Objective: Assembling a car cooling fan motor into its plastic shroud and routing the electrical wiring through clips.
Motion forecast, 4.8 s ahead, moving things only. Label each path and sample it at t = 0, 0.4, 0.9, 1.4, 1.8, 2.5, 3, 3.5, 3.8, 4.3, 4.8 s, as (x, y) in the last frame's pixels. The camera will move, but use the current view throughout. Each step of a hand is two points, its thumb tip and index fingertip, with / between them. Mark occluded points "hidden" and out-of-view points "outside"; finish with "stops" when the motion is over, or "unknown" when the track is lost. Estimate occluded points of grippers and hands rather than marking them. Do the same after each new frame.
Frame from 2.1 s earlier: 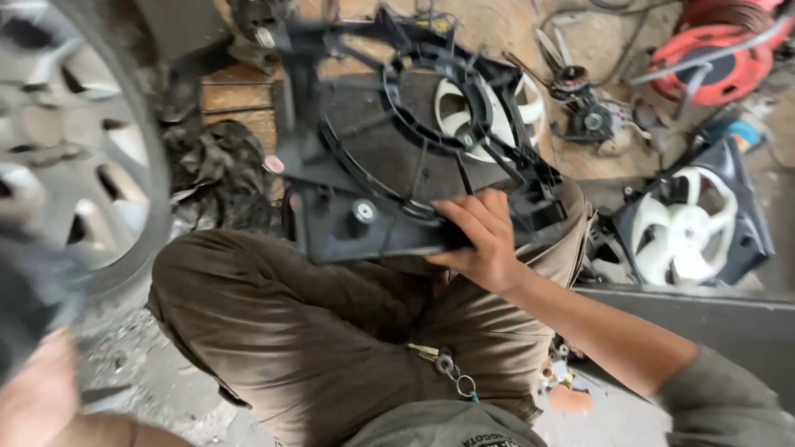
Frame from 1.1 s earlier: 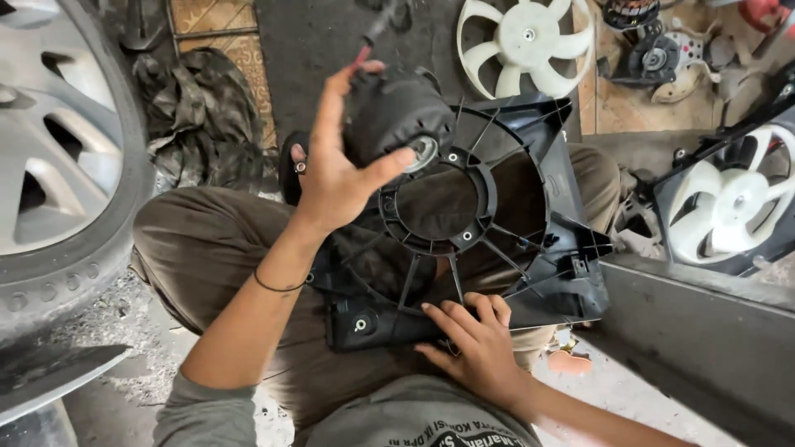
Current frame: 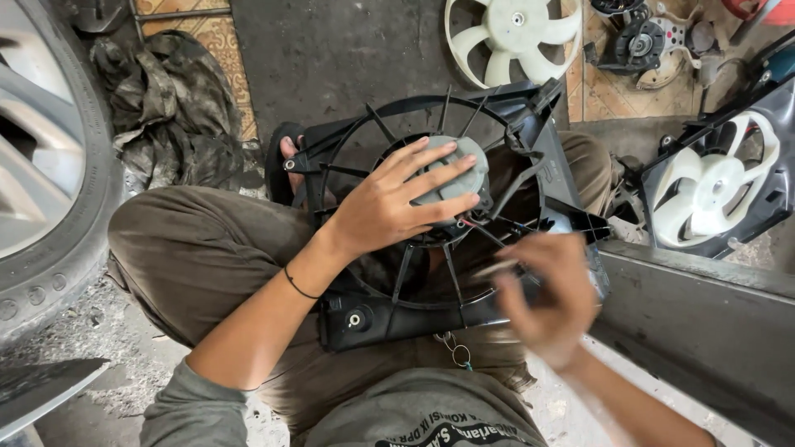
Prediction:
round fan motor with cable: (445, 178) (438, 180) (443, 174) (444, 177) (439, 185) (433, 190) (431, 195) (430, 197) (430, 197) (438, 201) (433, 194)
left hand: (450, 218)/(478, 198) (454, 208)/(478, 207) (446, 199)/(466, 194) (408, 177)/(456, 174) (351, 151)/(340, 131) (374, 161)/(352, 132) (367, 169)/(353, 125) (364, 170)/(349, 124) stops
right hand: (494, 273)/(502, 253) (478, 165)/(462, 114) (464, 218)/(422, 136) (454, 228)/(429, 140) (461, 234)/(421, 164) (466, 229)/(422, 181) (464, 244)/(417, 189) (462, 195)/(436, 166) (494, 236)/(481, 182) (513, 241)/(509, 226) (523, 235)/(518, 221)

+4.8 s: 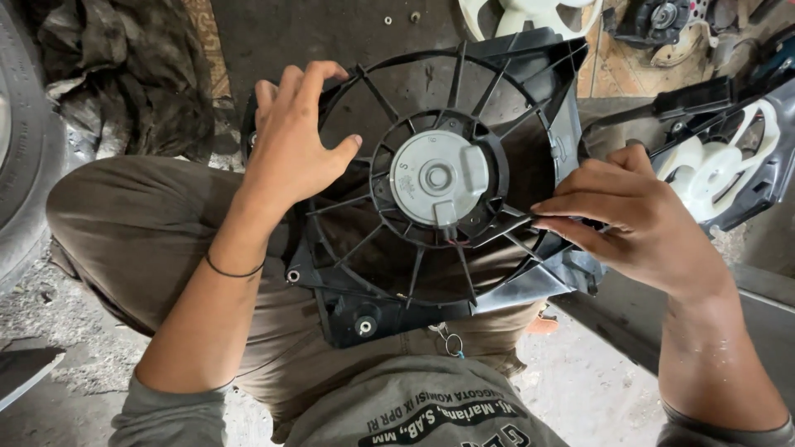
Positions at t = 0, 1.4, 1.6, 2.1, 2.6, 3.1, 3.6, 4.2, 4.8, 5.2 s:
black plastic fan shroud: (435, 192) (442, 213) (446, 219) (452, 184) (456, 183) (456, 178) stops
round fan motor with cable: (439, 178) (449, 187) (454, 170) hidden hidden hidden hidden hidden hidden hidden
left hand: (348, 140)/(341, 75) (352, 146)/(342, 81) (350, 149)/(340, 104) (344, 121)/(344, 99) (344, 107)/(347, 77) (344, 105)/(349, 78) stops
right hand: (541, 235)/(538, 219) (558, 189)/(559, 178) (596, 155)/(611, 148) (601, 75)/outside (559, 127)/(558, 97) (537, 140)/(528, 133) (565, 119)/(537, 125) (546, 131)/(534, 132) (542, 134)/(534, 128) (544, 134)/(537, 125)

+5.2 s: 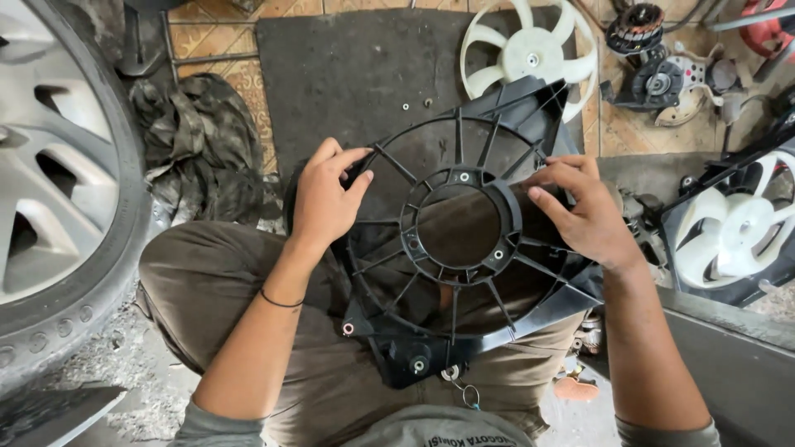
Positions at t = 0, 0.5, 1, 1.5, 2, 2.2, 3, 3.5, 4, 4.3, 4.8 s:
black plastic fan shroud: (460, 232) (459, 233) (459, 234) (459, 233) (459, 234) (460, 232) (464, 234) (433, 211) (233, 110) (242, 115) (258, 115)
left hand: (370, 177)/(370, 155) (368, 176)/(369, 155) (369, 174)/(370, 155) (370, 173)/(370, 154) (371, 176)/(372, 155) (372, 176)/(372, 156) (402, 184)/(390, 163) (382, 191)/(363, 179) (148, 131)/(165, 148) (157, 126)/(175, 155) (173, 118)/(167, 169)
right hand: (536, 193)/(529, 186) (537, 191)/(529, 190) (534, 191)/(527, 193) (534, 193)/(526, 191) (534, 194)/(525, 192) (530, 196)/(524, 194) (506, 237)/(511, 208) (543, 203)/(542, 178) (468, 108)/(459, 92) (447, 122)/(438, 97) (447, 121)/(440, 113)

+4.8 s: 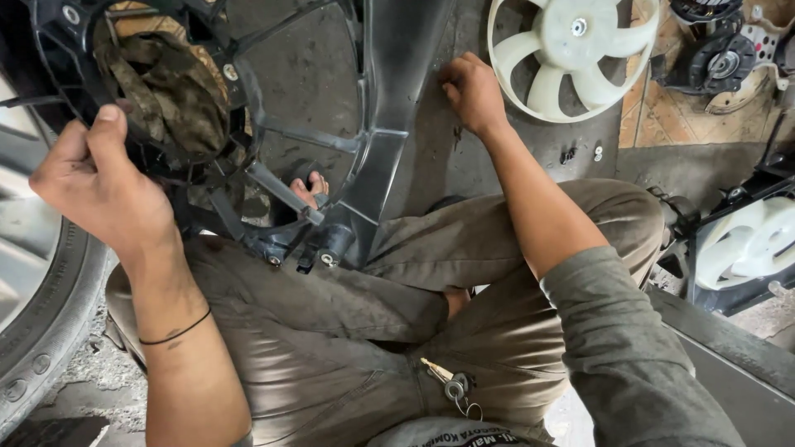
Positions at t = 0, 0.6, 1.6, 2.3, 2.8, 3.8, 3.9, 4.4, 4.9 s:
black plastic fan shroud: (217, 106) (230, 109) (231, 112) (228, 118) (220, 113) (221, 131) (229, 136) (252, 143) (290, 154)
small silver metal bushing: hidden hidden hidden hidden (435, 119) (444, 342) (438, 328) (428, 255) (397, 245)
left hand: (102, 116)/(105, 186) (121, 112)/(124, 174) (148, 115)/(152, 119) (148, 114)/(157, 126) (143, 110)/(146, 146) (145, 118)/(148, 133) (151, 122)/(142, 125) (175, 136)/(164, 134) (207, 164)/(195, 139)
right hand: (452, 92)/(444, 83) (437, 97)/(435, 86) (425, 104)/(417, 88) (428, 98)/(415, 83) (439, 125)/(447, 107) (449, 304)/(471, 288) (447, 295)/(469, 280) (442, 244)/(446, 241) (418, 231)/(411, 223)

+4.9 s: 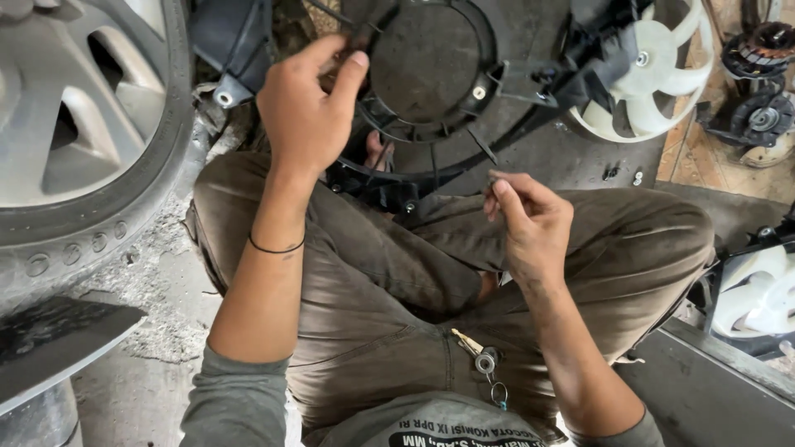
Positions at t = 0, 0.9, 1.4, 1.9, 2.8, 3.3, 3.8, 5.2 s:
black plastic fan shroud: (425, 72) (439, 84) (432, 88) (437, 93) (435, 98) (445, 72) (445, 75) (451, 71)
small silver metal bushing: (493, 178) (404, 108) hidden hidden hidden hidden hidden hidden
left hand: (357, 60)/(348, 40) (362, 87)/(368, 62) (359, 91)/(370, 70) (363, 89)/(373, 72) (365, 91)/(371, 65) (374, 86)/(380, 62) (378, 85)/(382, 63) (387, 93)/(386, 66)
right hand: (497, 185)/(491, 177) (413, 115)/(410, 111) (411, 122)/(401, 120) (409, 139)/(392, 125) (400, 134)/(392, 132) (404, 131)/(403, 124) (400, 121)/(402, 134) (400, 132)/(403, 126)

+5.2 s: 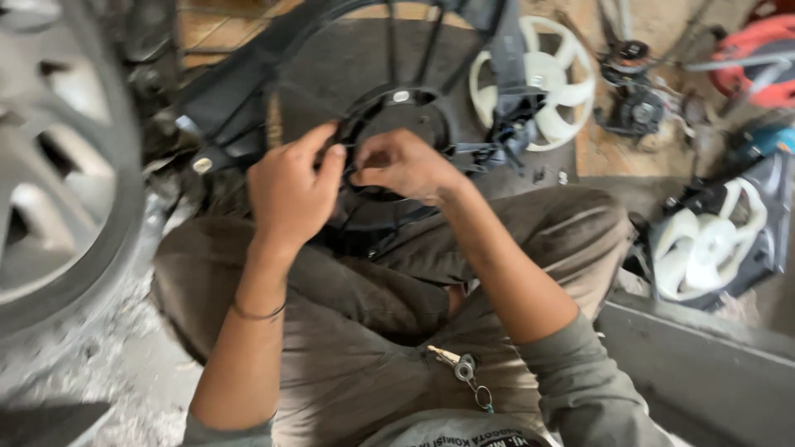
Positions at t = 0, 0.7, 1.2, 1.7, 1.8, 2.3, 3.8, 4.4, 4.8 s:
left hand: (339, 150)/(334, 129) (329, 146)/(326, 123) (331, 146)/(328, 121) (332, 145)/(327, 125) (333, 146)/(327, 125) (331, 148)/(327, 124) (346, 177)/(334, 128) (340, 174)/(327, 125) (339, 178)/(328, 125)
right hand: (356, 180)/(358, 175) (354, 177)/(350, 171) (347, 176)/(347, 169) (352, 162)/(346, 167) (351, 162)/(347, 168) (351, 163)/(349, 171) (363, 170)/(351, 149) (363, 173)/(357, 144) (363, 173)/(358, 147)

